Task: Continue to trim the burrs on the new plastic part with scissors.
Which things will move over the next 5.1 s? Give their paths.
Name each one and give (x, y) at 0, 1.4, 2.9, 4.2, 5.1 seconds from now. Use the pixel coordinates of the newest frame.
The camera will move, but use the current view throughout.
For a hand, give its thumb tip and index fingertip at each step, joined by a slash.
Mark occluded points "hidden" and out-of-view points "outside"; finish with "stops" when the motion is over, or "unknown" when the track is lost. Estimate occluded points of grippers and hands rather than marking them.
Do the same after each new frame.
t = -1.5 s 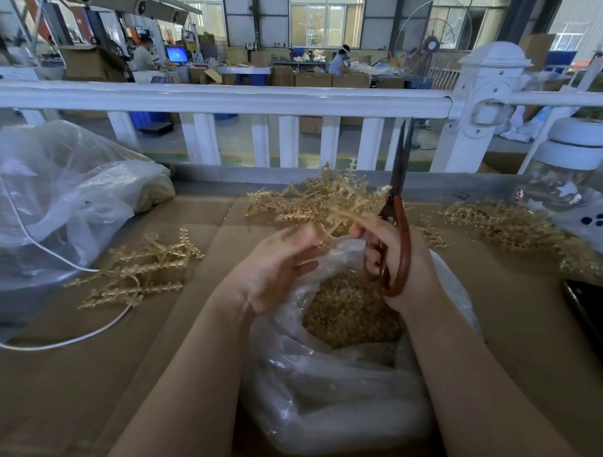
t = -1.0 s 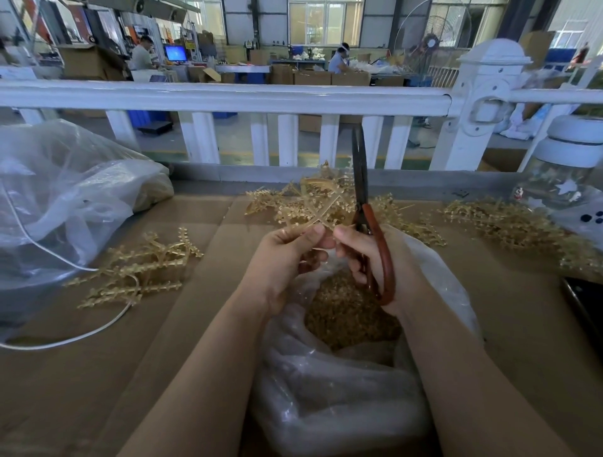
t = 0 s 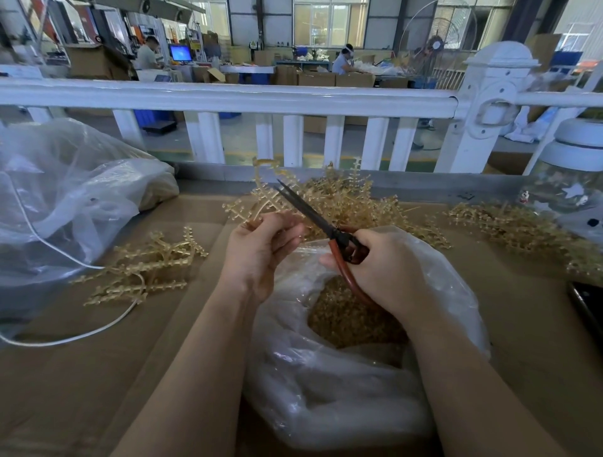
red-handled scissors: (337, 236) (335, 240) (338, 238) (343, 225) (338, 241)
gold plastic sprig: (267, 196) (266, 192) (289, 202) (306, 223) (286, 218)
left hand: (292, 215)/(294, 216) (286, 218)/(285, 212) (300, 223)/(307, 225) (325, 240)/(320, 248) (286, 224)/(291, 230)
right hand: (316, 256)/(338, 251) (317, 257)/(336, 255) (313, 258)/(341, 259) (326, 242)/(332, 257) (319, 255)/(341, 246)

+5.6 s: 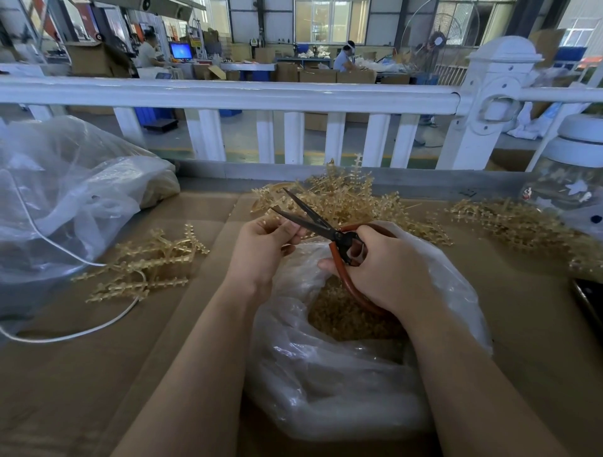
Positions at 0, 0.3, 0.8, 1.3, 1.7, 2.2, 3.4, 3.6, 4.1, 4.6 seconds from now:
red-handled scissors: (339, 236) (339, 235) (337, 232) (337, 233) (339, 234) (336, 234) (359, 212) (359, 211) (342, 228) (338, 242)
gold plastic sprig: (287, 213) (286, 210) (284, 205) (283, 203) (286, 205) (286, 207) (314, 217) (315, 219) (289, 223) (293, 230)
left hand: (293, 224)/(302, 226) (297, 222)/(304, 226) (294, 216)/(301, 223) (293, 216)/(295, 220) (295, 221)/(292, 220) (292, 224)/(293, 217) (322, 233)/(320, 233) (324, 233)/(318, 232) (283, 214)/(284, 217) (292, 229)/(293, 228)
right hand: (317, 258)/(343, 247) (316, 253)/(345, 247) (317, 250)/(350, 251) (317, 254)/(346, 252) (317, 251)/(345, 244) (317, 249)/(344, 246) (337, 222)/(339, 245) (336, 231)/(339, 238) (321, 243)/(341, 251) (319, 255)/(346, 255)

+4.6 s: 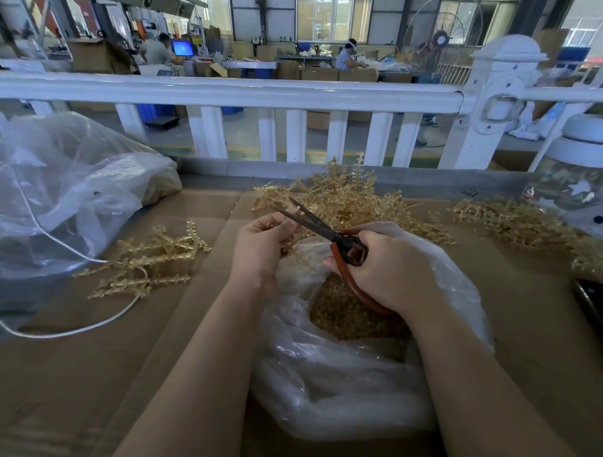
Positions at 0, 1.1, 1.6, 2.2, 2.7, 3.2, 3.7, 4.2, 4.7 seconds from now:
red-handled scissors: (340, 240) (340, 232) (340, 231) (337, 237) (349, 215) (340, 222) (364, 206) (360, 207) (348, 220)
gold plastic sprig: (295, 227) (303, 225) (307, 225) (299, 226) (308, 216) (305, 220) (327, 225) (329, 222) (294, 204)
left hand: (294, 226)/(295, 225) (310, 221)/(310, 219) (313, 224)/(312, 222) (299, 224)/(303, 224) (290, 212)/(293, 214) (299, 213)/(299, 214) (322, 210)/(326, 222) (339, 235)/(338, 236) (307, 212)/(307, 215)
right hand: (321, 253)/(348, 253) (321, 246)/(345, 245) (323, 247)/(347, 246) (319, 250)/(348, 255) (329, 232)/(339, 252) (320, 240)/(325, 252) (342, 228)/(338, 239) (341, 226)/(341, 231) (326, 239)/(350, 237)

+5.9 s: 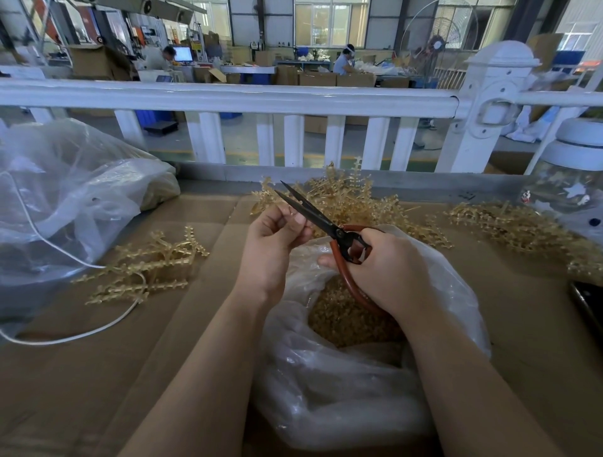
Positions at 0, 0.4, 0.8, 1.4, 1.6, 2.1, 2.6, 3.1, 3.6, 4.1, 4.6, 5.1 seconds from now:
red-handled scissors: (338, 234) (341, 234) (339, 234) (343, 229) (356, 214) (353, 216) (348, 220) (341, 225) (341, 237) stops
gold plastic sprig: (287, 205) (286, 202) (287, 203) (312, 220) (326, 228) (325, 229) (318, 232) (311, 231) (301, 222) (299, 219) stops
left hand: (303, 220)/(305, 218) (304, 224)/(309, 220) (304, 223)/(307, 222) (322, 234)/(320, 237) (331, 243)/(329, 243) (335, 246)/(327, 245) (312, 226)/(318, 237) (306, 226)/(312, 233) (296, 221)/(309, 227) (295, 216)/(305, 224) stops
right hand: (319, 255)/(341, 248) (320, 253)/(344, 242) (320, 254)/(341, 247) (324, 243)/(336, 257) (335, 235)/(338, 248) (335, 237)/(333, 250) (335, 241)/(336, 256) (326, 240)/(340, 253) (319, 255)/(346, 243) (320, 255)/(351, 251) (324, 247)/(351, 250) (320, 249)/(350, 250)

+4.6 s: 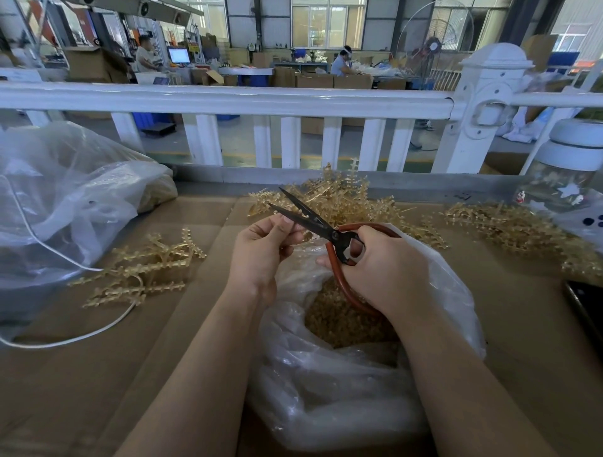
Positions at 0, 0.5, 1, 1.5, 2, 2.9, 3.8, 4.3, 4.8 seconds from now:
red-handled scissors: (335, 236) (336, 236) (337, 235) (337, 234) (346, 223) (338, 226) (336, 237) stops
gold plastic sprig: (295, 220) (296, 218) (296, 217) (296, 216) (307, 221) (301, 221) stops
left hand: (291, 219)/(301, 225) (294, 217)/(303, 224) (296, 217)/(302, 222) (295, 216)/(302, 220) (299, 226)/(303, 226) (304, 223)/(303, 225) (297, 229)/(299, 235) stops
right hand: (320, 249)/(347, 252) (316, 251)/(347, 251) (318, 249)/(354, 257) (317, 249)/(346, 252) (326, 237)/(339, 258) (315, 248)/(337, 243) (315, 256)/(344, 252) stops

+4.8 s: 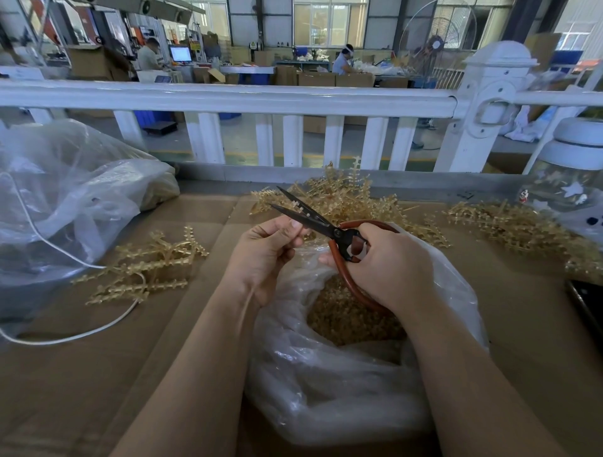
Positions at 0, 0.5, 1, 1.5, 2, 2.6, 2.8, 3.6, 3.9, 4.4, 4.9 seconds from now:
left hand: (304, 226)/(308, 229) (306, 227)/(305, 226) (297, 228)/(298, 216) (297, 221)/(305, 225) (295, 225)/(305, 222) (296, 221)/(305, 218) (297, 221)/(306, 219) (293, 214)/(302, 219) (296, 215)/(302, 221) (302, 219)/(305, 223) (301, 218)/(308, 225)
right hand: (318, 250)/(350, 252) (319, 251)/(347, 249) (320, 252)/(356, 254) (317, 251)/(345, 244) (317, 252)/(347, 247) (313, 254)/(340, 248) (314, 255)/(338, 246) (319, 249)/(348, 244) stops

